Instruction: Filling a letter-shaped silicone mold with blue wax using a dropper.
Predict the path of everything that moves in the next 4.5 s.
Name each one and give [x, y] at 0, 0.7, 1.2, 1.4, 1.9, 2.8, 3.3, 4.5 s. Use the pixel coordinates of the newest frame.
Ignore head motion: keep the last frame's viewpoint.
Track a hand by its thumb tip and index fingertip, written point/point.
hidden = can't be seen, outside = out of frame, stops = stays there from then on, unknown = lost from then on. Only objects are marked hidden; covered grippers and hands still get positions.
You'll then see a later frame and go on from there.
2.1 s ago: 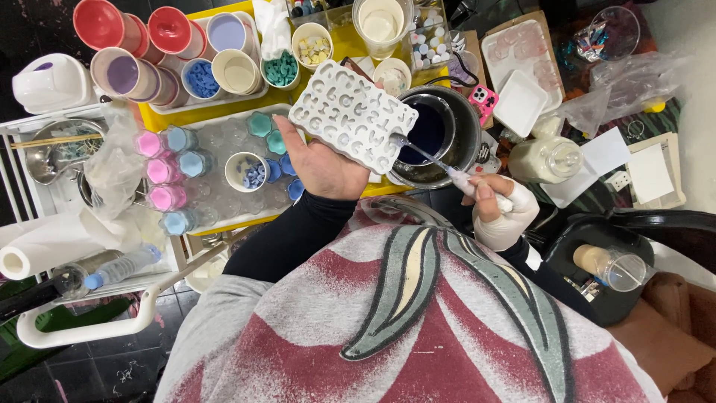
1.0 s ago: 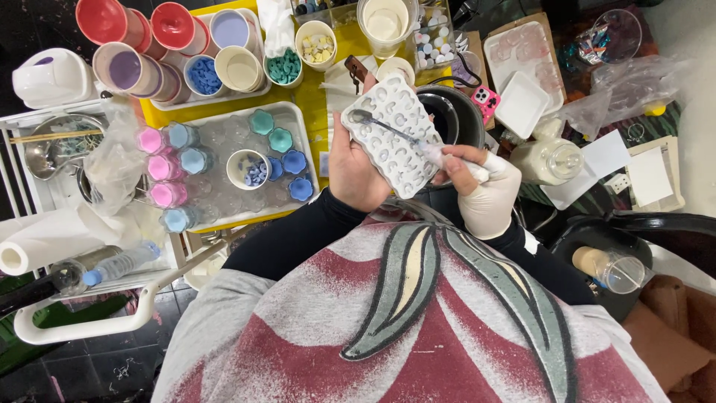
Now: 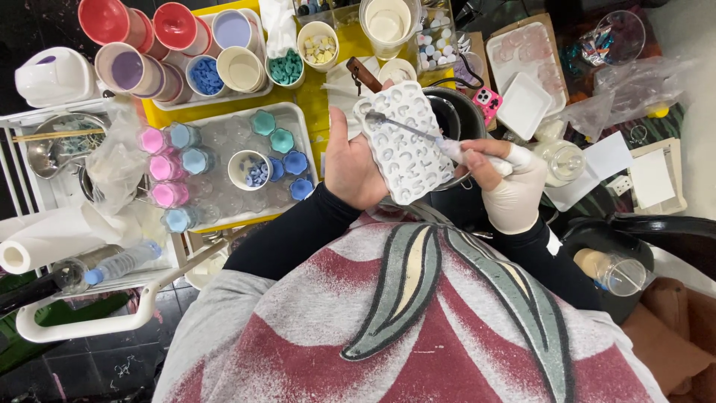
white silicone alphabet mold: [404, 141] [409, 143] [407, 146] [407, 149] [410, 150] [404, 150] [403, 154] [376, 143]
long metal spoon with white wrapped handle: [440, 142] [454, 139] [465, 150] [465, 149] [494, 138] [472, 161] [474, 165] [499, 142]
left hand: [330, 104]/[407, 91] [339, 103]/[410, 89] [346, 105]/[408, 88] [350, 105]/[414, 90] [342, 103]/[410, 89] [340, 105]/[409, 92] [343, 110]/[407, 95] [296, 107]/[372, 84]
right hand: [470, 156]/[466, 148] [489, 151]/[480, 143] [497, 157]/[491, 152] [497, 155]/[492, 149] [544, 139]/[531, 137] [507, 162]/[497, 160] [505, 164]/[497, 162] [528, 144]/[523, 143]

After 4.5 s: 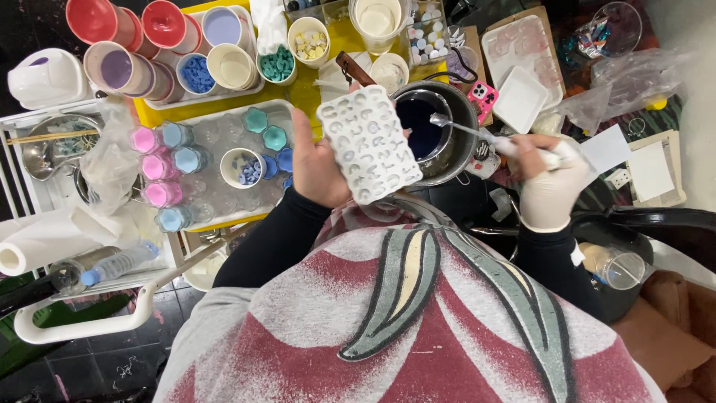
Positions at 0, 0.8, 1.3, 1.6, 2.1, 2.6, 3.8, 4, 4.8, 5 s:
white silicone alphabet mold: [369, 143] [349, 148] [355, 144] [348, 138] [352, 166] [355, 168] [367, 151] [366, 151] stops
long metal spoon with white wrapped handle: [493, 140] [464, 132] [474, 131] [486, 131] [500, 132] [504, 133] [480, 140] [473, 146] [468, 169] [484, 154]
left hand: [288, 109]/[364, 84] [309, 124]/[351, 93] [318, 128]/[353, 100] [315, 140]/[344, 110] [307, 131]/[364, 109] [315, 131]/[375, 118] [329, 130]/[381, 117] [329, 130]/[377, 119] [321, 127]/[376, 118] [319, 124]/[377, 114]
right hand: [523, 141]/[518, 141] [477, 142]/[480, 132] [487, 141]/[489, 133] [497, 141]/[502, 133] [512, 143]/[516, 140] [516, 148]/[521, 147] [489, 171]/[494, 156] [482, 176]/[483, 167] [479, 190]/[475, 184] [490, 175]/[489, 168]

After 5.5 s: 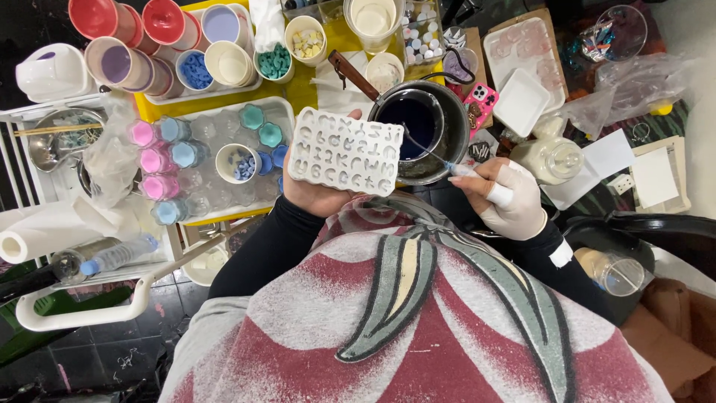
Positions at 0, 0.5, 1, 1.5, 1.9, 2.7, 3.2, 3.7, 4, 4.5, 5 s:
white silicone alphabet mold: [346, 152] [345, 153] [343, 150] [341, 149] [341, 149] [344, 151] [344, 155] [343, 158] [341, 157] [355, 152] [364, 140]
long metal spoon with white wrapped handle: [452, 167] [468, 159] [455, 179] [457, 169] [454, 171] [460, 168] [459, 166] [459, 169] [448, 174] [461, 141] [451, 133]
left hand: [301, 122]/[362, 113] [311, 122]/[365, 113] [309, 122]/[361, 113] [303, 121]/[357, 109] [303, 119]/[357, 104] [297, 117]/[357, 104] [301, 117]/[361, 106] [281, 131]/[337, 94] [277, 132]/[333, 92] [308, 125]/[346, 98] [339, 122]/[333, 90]
right hand: [462, 186]/[458, 182] [492, 182]/[498, 169] [473, 197]/[472, 185] [475, 185]/[473, 177] [476, 187]/[472, 177] [480, 183]/[478, 173] [478, 180]/[477, 171] [483, 185]/[481, 175] [466, 189]/[463, 179] [474, 154]/[473, 144] [464, 158]/[466, 135]

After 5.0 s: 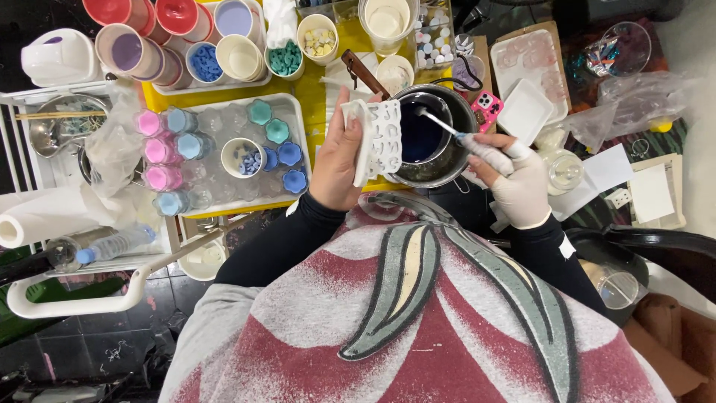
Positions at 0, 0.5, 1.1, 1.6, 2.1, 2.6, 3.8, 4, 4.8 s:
white silicone alphabet mold: [375, 138] [384, 138] [386, 168] [379, 177] [380, 178] [388, 179] [361, 155] [353, 154] [343, 154]
long metal spoon with white wrapped handle: [462, 137] [497, 128] [498, 147] [457, 179] [460, 182] [461, 179] [465, 132] [467, 128] [457, 112]
left hand: [352, 119]/[347, 87] [366, 131]/[357, 81] [385, 129]/[401, 134] [405, 141]/[407, 151] [404, 138]/[402, 156] [405, 144]/[394, 160] [348, 146]/[371, 125] [321, 133]/[357, 121] [298, 131]/[351, 115]
right hand: [474, 161]/[477, 139] [539, 128]/[534, 128] [515, 174]/[530, 169] [472, 207]/[479, 202] [478, 206]/[485, 202] [478, 200]/[485, 197] [474, 136]/[480, 130] [481, 129]/[486, 125] [488, 99]/[480, 103]

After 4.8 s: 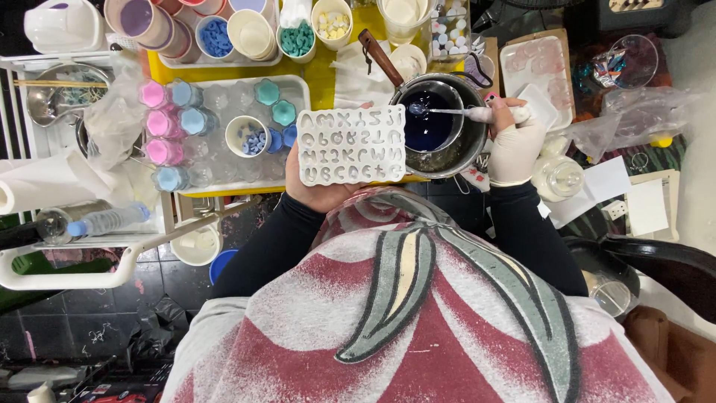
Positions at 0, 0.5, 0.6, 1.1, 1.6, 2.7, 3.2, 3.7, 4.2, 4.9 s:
white silicone alphabet mold: [351, 146] [356, 141] [360, 140] [381, 138] [381, 138] [380, 140] [379, 142] [380, 141] [380, 142] [366, 139]
long metal spoon with white wrapped handle: [468, 112] [490, 114] [496, 114] [503, 127] [502, 130] [493, 144] [498, 143] [488, 146] [499, 143] [481, 126]
left hand: [307, 119]/[362, 106] [317, 114]/[371, 104] [321, 112]/[375, 103] [340, 106]/[397, 100] [341, 105]/[399, 100] [340, 108]/[396, 103] [339, 110]/[396, 105] [339, 106]/[400, 105] [338, 108]/[399, 105] [327, 110]/[383, 104]
right hand: [500, 100]/[492, 104] [530, 104]/[523, 109] [540, 106]/[534, 111] [551, 120]/[549, 122] [542, 124]/[540, 126] [520, 149]/[524, 166] [527, 156]/[534, 163] [502, 162]/[516, 169] [526, 159]/[533, 171] [515, 114]/[511, 119]

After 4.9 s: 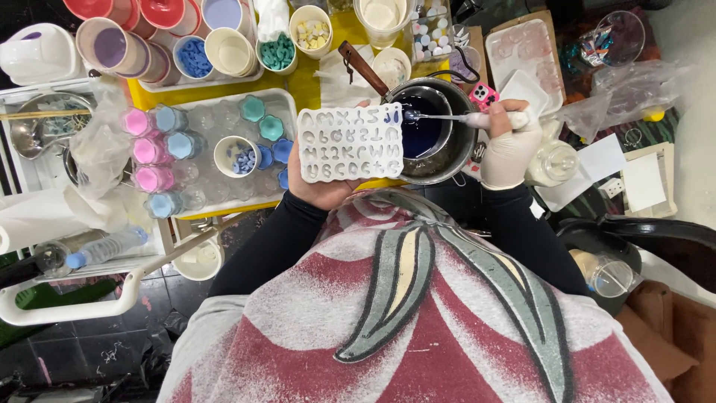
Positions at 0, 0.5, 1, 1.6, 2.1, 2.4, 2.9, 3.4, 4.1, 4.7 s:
white silicone alphabet mold: [350, 142] [360, 142] [366, 143] [365, 145] [366, 144] [365, 145] [365, 144] [366, 144] [366, 145] [346, 144]
long metal spoon with white wrapped handle: [465, 119] [501, 119] [477, 125] [467, 135] [467, 136] [477, 139] [471, 141] [469, 125] [473, 139] [459, 122]
left hand: [308, 117]/[364, 106] [319, 113]/[376, 105] [322, 113]/[382, 104] [321, 114]/[378, 104] [323, 114]/[382, 105] [320, 114]/[381, 106] [320, 114]/[379, 104] [322, 113]/[379, 105] [325, 113]/[386, 107] [296, 119]/[352, 103]
right hand: [498, 104]/[495, 109] [549, 109]/[546, 110] [515, 116]/[516, 121] [492, 139]/[500, 146] [487, 145]/[496, 150] [504, 147]/[511, 155] [497, 149]/[504, 157] [509, 128]/[506, 125] [513, 141]/[510, 142] [480, 121]/[482, 120]

